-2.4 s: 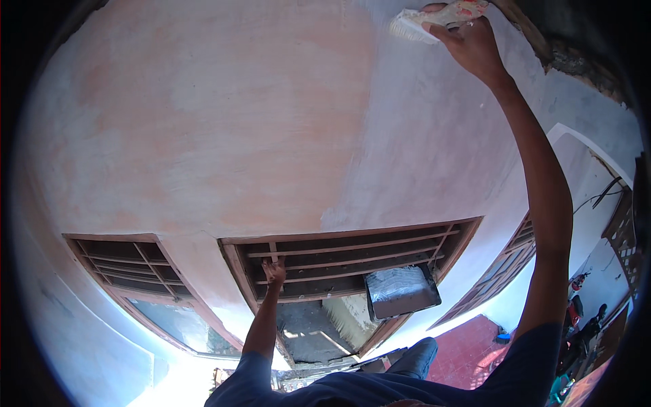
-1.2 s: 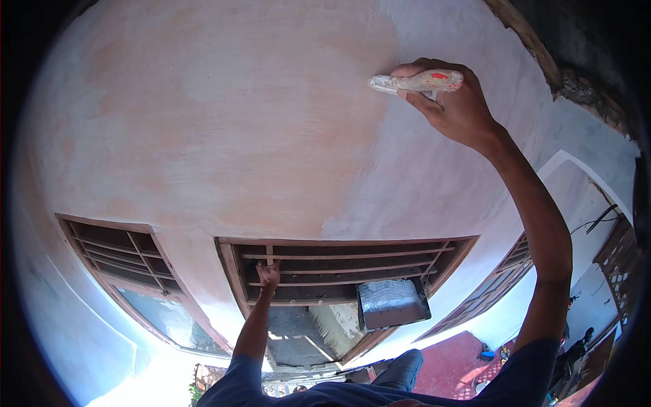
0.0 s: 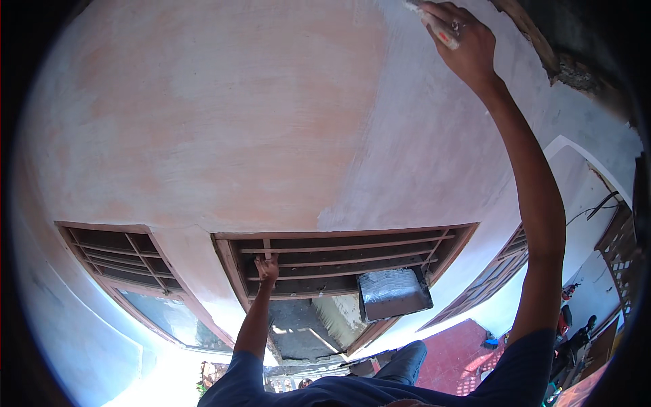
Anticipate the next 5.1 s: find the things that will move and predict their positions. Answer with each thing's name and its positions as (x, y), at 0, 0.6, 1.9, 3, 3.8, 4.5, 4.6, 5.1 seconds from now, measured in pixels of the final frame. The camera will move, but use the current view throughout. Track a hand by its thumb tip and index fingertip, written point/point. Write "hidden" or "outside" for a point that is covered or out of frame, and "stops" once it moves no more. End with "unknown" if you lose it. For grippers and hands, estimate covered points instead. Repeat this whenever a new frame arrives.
wide wooden-handled paintbrush: (432, 22) hidden (412, 298) (385, 303) (375, 302) (400, 303) (401, 289) (364, 245)
left hand: (273, 256)/(275, 250) (272, 257)/(275, 251) (257, 256)/(260, 246) (257, 254)/(255, 241) (236, 246)/(230, 237) (249, 257)/(250, 248) (252, 258)/(254, 250) (267, 257)/(270, 249)
right hand: (428, 22)/(428, 8) outside (403, 297)/(407, 290) (379, 310)/(382, 305) (373, 307)/(380, 303) (409, 302)/(405, 296) (408, 290)/(407, 280) (349, 243)/(351, 233)

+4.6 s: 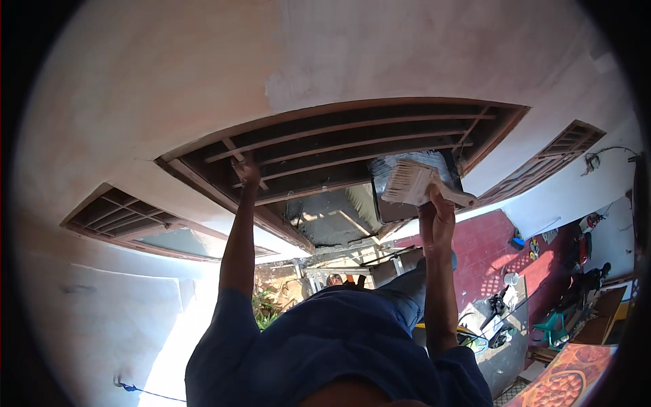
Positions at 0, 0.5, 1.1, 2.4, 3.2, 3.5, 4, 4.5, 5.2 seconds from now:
wide wooden-handled paintbrush: (425, 187) (347, 127) (327, 104) (352, 124) (319, 52) outside hidden outside outside
left hand: (249, 155)/(250, 145) (264, 150)/(266, 140) (268, 148)/(270, 137) stops
right hand: (435, 190)/(434, 174) (322, 126)/(321, 108) (310, 105)/(298, 87) (335, 118)/(328, 98) (306, 54)/(285, 30) outside unknown

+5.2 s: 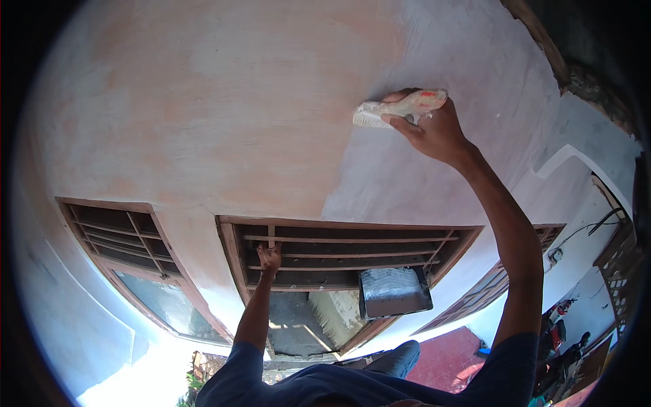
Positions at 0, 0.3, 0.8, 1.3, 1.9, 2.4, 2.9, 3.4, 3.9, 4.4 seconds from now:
wide wooden-handled paintbrush: (399, 107) outside (448, 51) (369, 195) (407, 129) (353, 224) (353, 242) (397, 218) (455, 154) (405, 239)
right hand: (388, 116)/(389, 103) outside (434, 52)/(432, 38) (379, 186)/(370, 174) (407, 122)/(403, 108) (354, 223)/(352, 210) (353, 234)/(354, 218) (381, 213)/(387, 201) (429, 143)/(434, 132) (403, 232)/(404, 222)

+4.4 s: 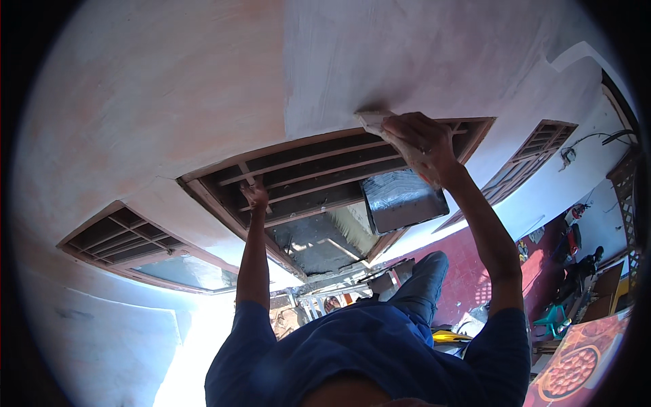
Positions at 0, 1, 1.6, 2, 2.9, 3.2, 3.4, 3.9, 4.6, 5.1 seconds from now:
wide wooden-handled paintbrush: (399, 142) (414, 202) (414, 205) (427, 202) (464, 85) hidden hidden hidden hidden hidden
left hand: (260, 181)/(260, 170) (244, 177)/(241, 166) (244, 181)/(241, 171) (246, 179)/(244, 169) (260, 179)/(260, 169) (266, 175)/(267, 166) stops
right hand: (394, 135)/(392, 122) (409, 210)/(416, 207) (407, 214)/(413, 204) (417, 206)/(419, 200) (455, 89)/(452, 69) unknown

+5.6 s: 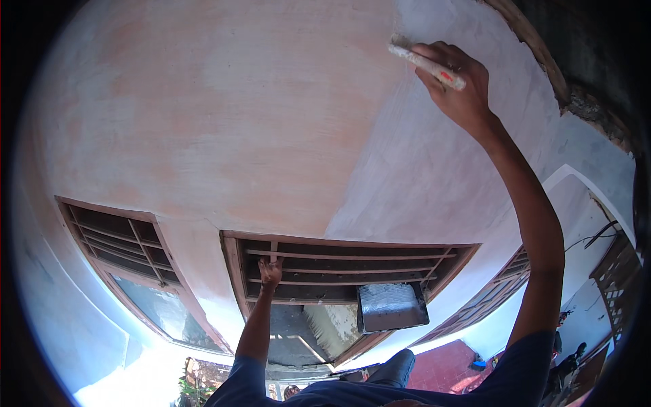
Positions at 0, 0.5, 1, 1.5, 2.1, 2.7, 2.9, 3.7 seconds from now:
wide wooden-handled paintbrush: (425, 63) (488, 8) (480, 47) (374, 201) (421, 105) (468, 50) (480, 36) (489, 46)
right hand: (420, 69)/(417, 51) (458, 5)/(472, 6) (459, 46)/(463, 35) (376, 191)/(370, 176) (419, 101)/(414, 83) (480, 5)/(489, 3) (469, 38)/(475, 29) (470, 46)/(471, 34)

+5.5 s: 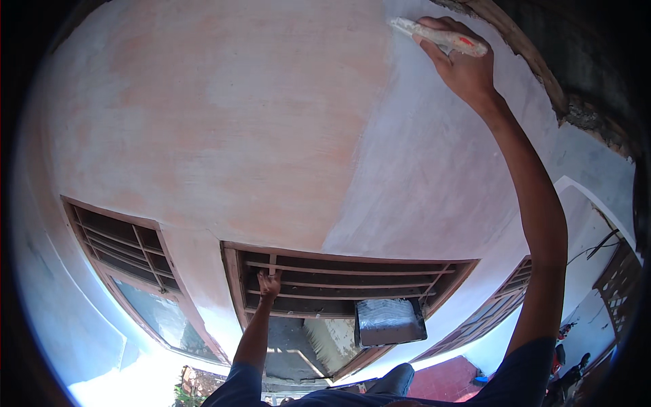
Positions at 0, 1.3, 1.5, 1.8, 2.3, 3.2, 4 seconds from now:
wide wooden-handled paintbrush: (436, 36) (394, 86) (345, 242) (464, 113) (421, 327) (395, 319) (380, 327)
left hand: (274, 274)/(277, 267) (279, 274)/(281, 269) (276, 276)/(280, 269) (275, 274)/(281, 266) (262, 277)/(265, 269) (237, 252)/(241, 243) (228, 248)/(230, 239)
right hand: (420, 41)/(421, 28) (386, 91)/(382, 74) (350, 235)/(340, 219) (413, 120)/(422, 109) (417, 324)/(421, 321) (388, 327)/(388, 320) (375, 336)/(376, 330)

